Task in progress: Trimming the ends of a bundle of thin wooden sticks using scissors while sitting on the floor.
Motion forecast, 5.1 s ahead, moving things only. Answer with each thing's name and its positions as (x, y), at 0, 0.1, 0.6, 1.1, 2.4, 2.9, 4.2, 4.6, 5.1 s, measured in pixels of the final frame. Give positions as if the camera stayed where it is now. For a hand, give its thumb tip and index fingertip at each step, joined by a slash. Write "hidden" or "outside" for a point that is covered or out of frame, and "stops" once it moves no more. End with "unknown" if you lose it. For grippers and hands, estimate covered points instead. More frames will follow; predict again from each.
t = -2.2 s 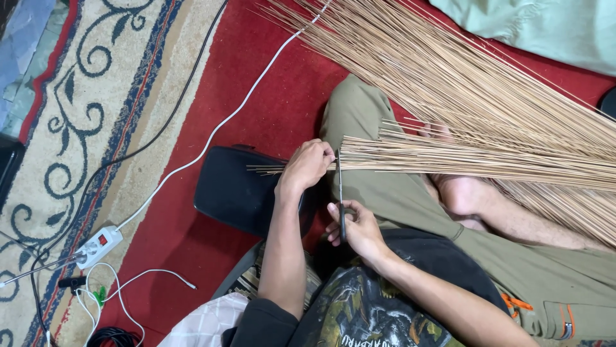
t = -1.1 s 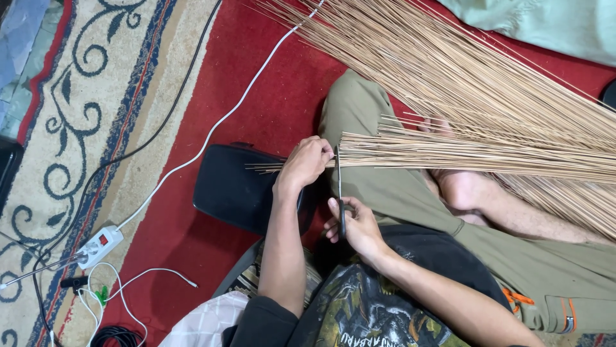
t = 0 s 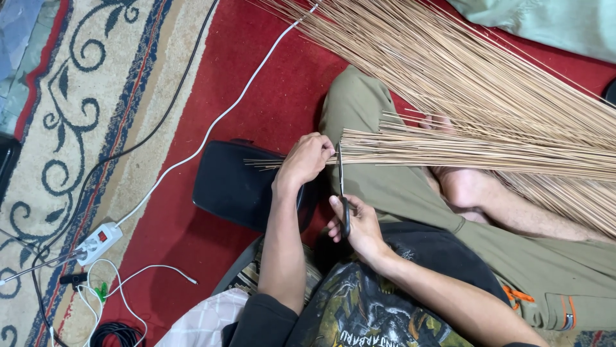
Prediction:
black-handled scissors: (343, 196) (343, 196) (344, 195) (349, 191) (479, 182) (565, 196) (457, 167) (409, 167) (371, 202)
left hand: (328, 151)/(329, 156) (328, 152)/(330, 156) (327, 148)/(329, 152) (327, 147)/(329, 148) (431, 184)/(433, 182) (466, 187)/(477, 171) (384, 159)/(391, 134) (331, 147)/(334, 138) (327, 152)/(331, 153)
right hand: (333, 198)/(333, 203) (333, 199)/(332, 204) (330, 204)/(334, 205) (335, 204)/(342, 200) (449, 196)/(469, 184) (534, 204)/(558, 192) (437, 175)/(448, 167) (393, 174)/(402, 167) (361, 209)/(362, 209)

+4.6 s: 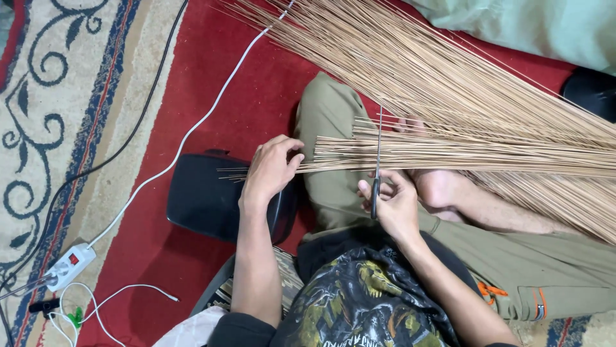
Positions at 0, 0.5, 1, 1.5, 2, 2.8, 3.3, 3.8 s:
black-handled scissors: (377, 176) (340, 213) (326, 217) (325, 218) (325, 218) (322, 210) (318, 207) (316, 205)
left hand: (300, 158)/(303, 149) (297, 163)/(301, 163) (294, 164)/(298, 162) (297, 163)/(300, 164) (299, 165)/(302, 166) stops
right hand: (361, 184)/(370, 176) (330, 221)/(332, 220) (323, 224)/(319, 229) (321, 223)/(318, 232) (320, 227)/(318, 228) (315, 214)/(313, 221) (310, 210)/(311, 216) (308, 209)/(309, 211)

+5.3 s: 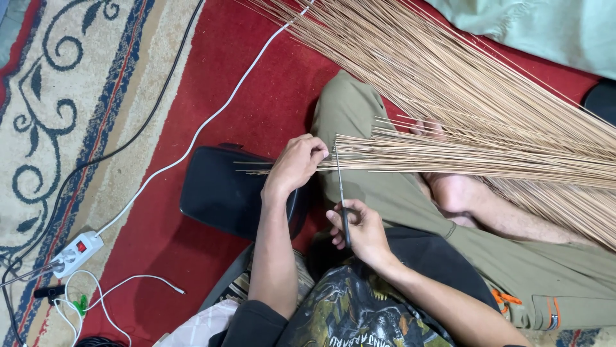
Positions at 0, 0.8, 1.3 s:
black-handled scissors: (343, 203) (434, 179) (502, 200)
left hand: (322, 156)/(324, 158) (403, 191)/(405, 191) (470, 204)/(471, 200)
right hand: (329, 215)/(335, 213) (409, 194)/(430, 177) (475, 211)/(500, 197)

